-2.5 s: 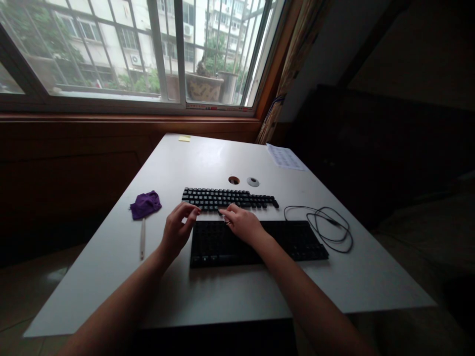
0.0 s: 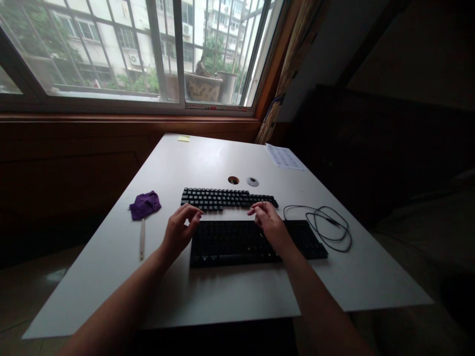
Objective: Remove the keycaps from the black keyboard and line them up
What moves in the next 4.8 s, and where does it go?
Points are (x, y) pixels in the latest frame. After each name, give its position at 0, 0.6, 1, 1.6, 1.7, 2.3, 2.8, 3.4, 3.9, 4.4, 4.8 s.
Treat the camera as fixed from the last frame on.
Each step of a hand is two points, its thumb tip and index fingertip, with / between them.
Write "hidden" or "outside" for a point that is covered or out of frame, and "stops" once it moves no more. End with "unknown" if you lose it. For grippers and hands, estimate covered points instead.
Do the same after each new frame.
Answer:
wire keycap puller: (261, 216) (281, 227) (268, 232) (262, 238) (262, 240) (263, 237) (265, 236) (264, 237) (264, 237) (245, 235) (243, 234)
black keycap: hidden hidden hidden hidden hidden hidden hidden (249, 248) (248, 248) (224, 243) (222, 243)
left hand: (199, 215)/(201, 218) (205, 222)/(206, 226) (205, 223)/(207, 226) (206, 224)/(207, 227) (206, 225)/(207, 227) (206, 224)/(207, 227) (207, 226)/(208, 229) (208, 229)/(210, 230) (210, 231)/(212, 233) (220, 251)/(226, 238) (220, 248)/(225, 241)
right hand: (257, 208)/(253, 209) (276, 226)/(266, 231) (261, 231)/(260, 235) (254, 235)/(256, 244) (252, 236)/(256, 246) (255, 233)/(259, 245) (259, 229)/(259, 239) (263, 225)/(262, 235) (263, 228)/(262, 238) (247, 225)/(244, 234) (244, 224)/(241, 233)

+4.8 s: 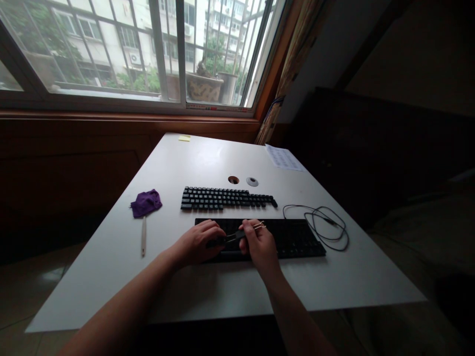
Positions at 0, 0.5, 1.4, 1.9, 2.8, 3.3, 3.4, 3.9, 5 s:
wire keycap puller: (244, 232) (245, 231) (241, 236) stops
black keycap: (223, 240) (222, 236) (223, 237) (222, 237) (220, 231) (219, 229) (220, 229) (220, 229) (217, 223)
left hand: (221, 246)/(225, 239) (219, 241)/(224, 234) (223, 242)/(224, 233) (223, 243)/(224, 236) (223, 236)/(217, 228) (223, 233)/(215, 230) (223, 233)/(216, 229) (222, 232)/(217, 232) (218, 224)/(213, 225)
right hand: (245, 222)/(242, 231) (250, 220)/(245, 229) (245, 227)/(242, 232) (244, 228)/(242, 234) (241, 234)/(239, 238) (240, 234)/(237, 236) (240, 235)/(237, 236) (238, 236)/(236, 237) (240, 235)/(238, 242)

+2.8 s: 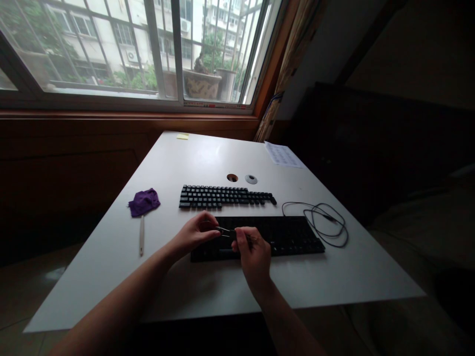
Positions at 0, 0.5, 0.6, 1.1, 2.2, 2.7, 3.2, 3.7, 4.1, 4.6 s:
wire keycap puller: (235, 234) (233, 233) (234, 234) (233, 234) (236, 236) (244, 237) (234, 243) stops
left hand: (221, 234)/(215, 226) (221, 231)/(213, 229) (220, 231)/(214, 228) (220, 230)/(215, 230) (216, 223)/(211, 224) (215, 222)/(212, 221) (218, 231)/(215, 228) stops
right hand: (239, 232)/(237, 236) (238, 232)/(235, 234) (238, 233)/(235, 234) (236, 234)/(234, 235) (238, 233)/(236, 240) (237, 230)/(232, 231) (221, 236)/(217, 228) stops

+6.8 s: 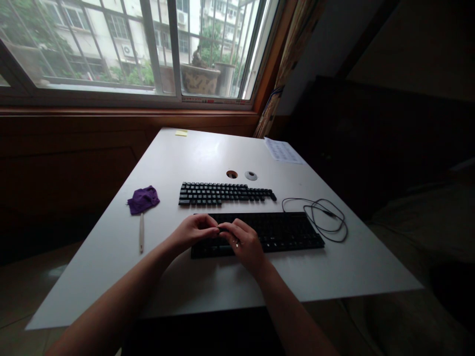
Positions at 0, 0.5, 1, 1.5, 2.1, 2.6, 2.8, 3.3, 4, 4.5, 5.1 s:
wire keycap puller: (237, 242) (237, 243) (238, 243) (248, 216) (234, 209) (236, 215) (235, 215) (232, 212) (232, 212) (232, 212) (236, 210)
black keycap: (219, 229) (217, 229) (219, 228) (234, 209) (226, 207) (226, 206) (225, 205) stops
left hand: (220, 231)/(216, 231) (219, 228)/(216, 232) (214, 219)/(214, 225) (208, 212)/(201, 222) (205, 214)/(206, 212) stops
right hand: (224, 234)/(218, 228) (222, 235)/(218, 228) (224, 234)/(220, 227) (236, 210)/(233, 206) (229, 207)/(226, 204) (232, 211)/(227, 207) (229, 210)/(225, 207) (227, 207)/(223, 203) stops

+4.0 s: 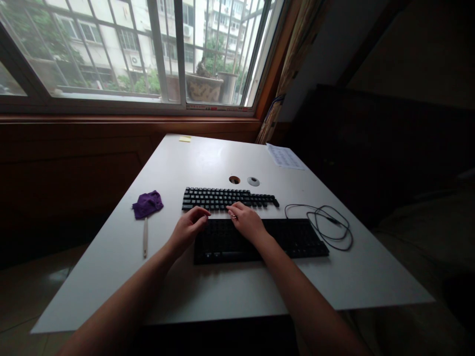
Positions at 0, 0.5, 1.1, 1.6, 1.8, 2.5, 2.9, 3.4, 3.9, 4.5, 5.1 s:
wire keycap puller: (235, 218) (235, 218) (239, 216) (276, 228) (281, 233) (278, 231) (278, 233) (258, 235) (242, 236) (240, 236) (251, 236)
black keycap: hidden hidden hidden hidden hidden hidden hidden (242, 242) (224, 238) (224, 237) (221, 228)
left hand: (208, 218)/(209, 217) (209, 219)/(210, 218) (208, 219)/(210, 218) (209, 220)/(211, 218) (209, 220)/(211, 218) (209, 221)/(212, 220) (210, 222)/(212, 222) (220, 235)/(220, 234) (225, 240)/(226, 229) (224, 240)/(223, 231) (223, 232)/(220, 227)
right hand: (230, 212)/(226, 208) (230, 212)/(226, 208) (233, 211)/(228, 206) (265, 220)/(254, 230) (271, 224)/(266, 239) (268, 222)/(264, 238) (269, 223)/(265, 240) (250, 226)/(245, 237) (236, 229)/(229, 240) (241, 228)/(233, 237) (243, 226)/(236, 227)

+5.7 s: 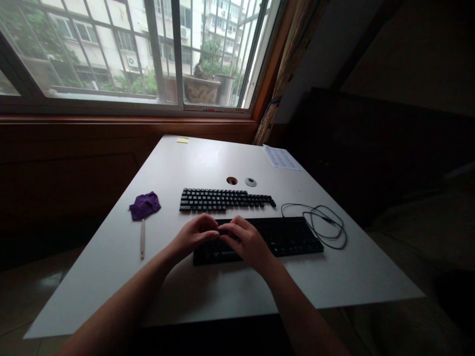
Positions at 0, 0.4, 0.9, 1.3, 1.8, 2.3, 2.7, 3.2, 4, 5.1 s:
wire keycap puller: (238, 240) (239, 241) (237, 242) (237, 242) (238, 243) (237, 244) (237, 245) (238, 246) (238, 246) (243, 213)
black keycap: (219, 231) (219, 231) (218, 231) (219, 231) (219, 231) (218, 231) (219, 232) (219, 233) (218, 233) (233, 212)
left hand: (219, 234)/(216, 228) (218, 232)/(216, 226) (217, 232)/(215, 226) (218, 232)/(215, 226) (218, 231)/(216, 227) (217, 232)/(215, 226) (218, 233)/(215, 227) (218, 234)/(216, 227) (217, 234)/(216, 227) (202, 225)/(207, 225)
right hand: (223, 238)/(219, 231) (223, 237)/(220, 231) (222, 236)/(219, 231) (221, 235)/(218, 230) (222, 235)/(218, 230) (222, 236)/(218, 230) (221, 237)/(218, 231) (221, 238)/(218, 232) (221, 238)/(217, 233) (236, 214)/(233, 212)

